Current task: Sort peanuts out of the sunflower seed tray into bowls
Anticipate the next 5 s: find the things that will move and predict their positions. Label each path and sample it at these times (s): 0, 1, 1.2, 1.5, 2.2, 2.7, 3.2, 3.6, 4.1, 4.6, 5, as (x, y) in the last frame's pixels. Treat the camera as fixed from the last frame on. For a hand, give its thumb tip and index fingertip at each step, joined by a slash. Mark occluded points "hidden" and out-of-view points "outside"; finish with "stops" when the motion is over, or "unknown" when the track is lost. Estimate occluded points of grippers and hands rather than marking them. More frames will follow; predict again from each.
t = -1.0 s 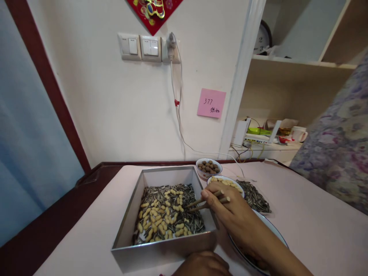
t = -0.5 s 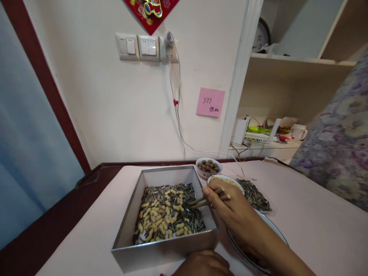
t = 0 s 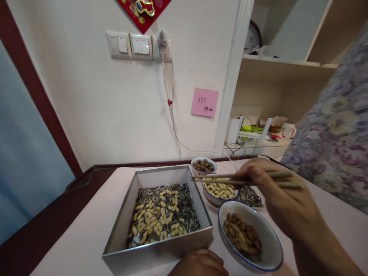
pair of wooden chopsticks: (241, 179) (208, 201) (203, 202) (203, 200) (278, 166) (223, 188) (202, 202) (203, 200) (216, 192) (201, 200) (201, 200)
right hand: (247, 166)/(238, 178) (205, 184)/(214, 205) (200, 186)/(210, 205) (200, 187)/(207, 205) (276, 153)/(271, 164) (222, 177)/(222, 195) (196, 190)/(206, 207) (199, 186)/(208, 204) (215, 178)/(217, 198) (195, 189)/(200, 204) (195, 189)/(202, 205)

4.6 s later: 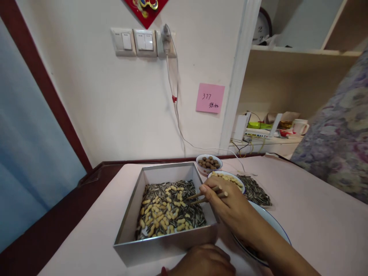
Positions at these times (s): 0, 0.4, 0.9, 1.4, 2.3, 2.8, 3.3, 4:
pair of wooden chopsticks: (207, 195) (207, 196) (215, 192) (292, 163) (210, 193) (209, 193) (278, 173) (248, 176)
right hand: (201, 185)/(206, 200) (201, 185)/(208, 200) (212, 177)/(220, 197) (288, 150)/(281, 162) (205, 182)/(213, 197) (204, 182)/(213, 198) (275, 158)/(263, 169) (250, 163)/(242, 176)

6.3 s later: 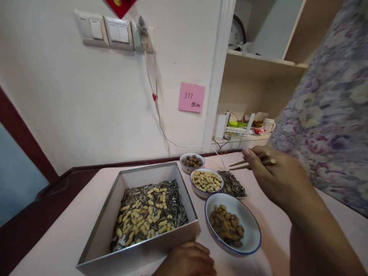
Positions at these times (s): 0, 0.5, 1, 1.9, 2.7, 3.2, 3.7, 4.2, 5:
pair of wooden chopsticks: (252, 162) (200, 185) (177, 200) (177, 200) (253, 162) (234, 169) (177, 200) (178, 198) (255, 161)
right hand: (245, 150)/(246, 163) (199, 174)/(200, 190) (173, 193)/(178, 206) (173, 192)/(179, 206) (247, 153)/(243, 163) (233, 161)/(222, 170) (175, 190)/(179, 204) (175, 189)/(180, 204) (251, 151)/(249, 161)

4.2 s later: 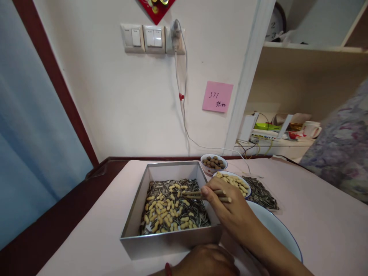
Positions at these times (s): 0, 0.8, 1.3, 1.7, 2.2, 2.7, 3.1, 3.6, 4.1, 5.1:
pair of wooden chopsticks: (206, 195) (305, 167) (234, 187) (215, 189) (215, 190) (274, 179) (313, 171) (221, 189) (212, 193) (312, 172)
right hand: (203, 185)/(207, 202) (302, 155)/(295, 167) (232, 176)/(234, 195) (211, 180)/(218, 197) (210, 180)/(216, 196) (272, 169)/(263, 181) (309, 157)/(296, 171) (217, 180)/(224, 198) (206, 183)/(211, 198) (306, 159)/(295, 172)

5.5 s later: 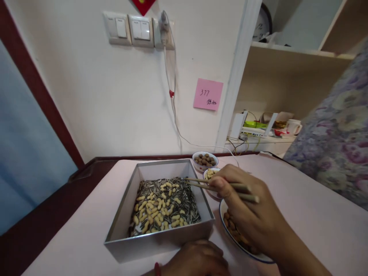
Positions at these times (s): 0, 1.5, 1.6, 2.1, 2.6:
pair of wooden chopsticks: (220, 188) (195, 194) (196, 193) (197, 194) (220, 183)
right hand: (216, 178)/(219, 196) (189, 189)/(190, 199) (192, 187)/(193, 199) (192, 186)/(197, 200) (219, 175)/(222, 192)

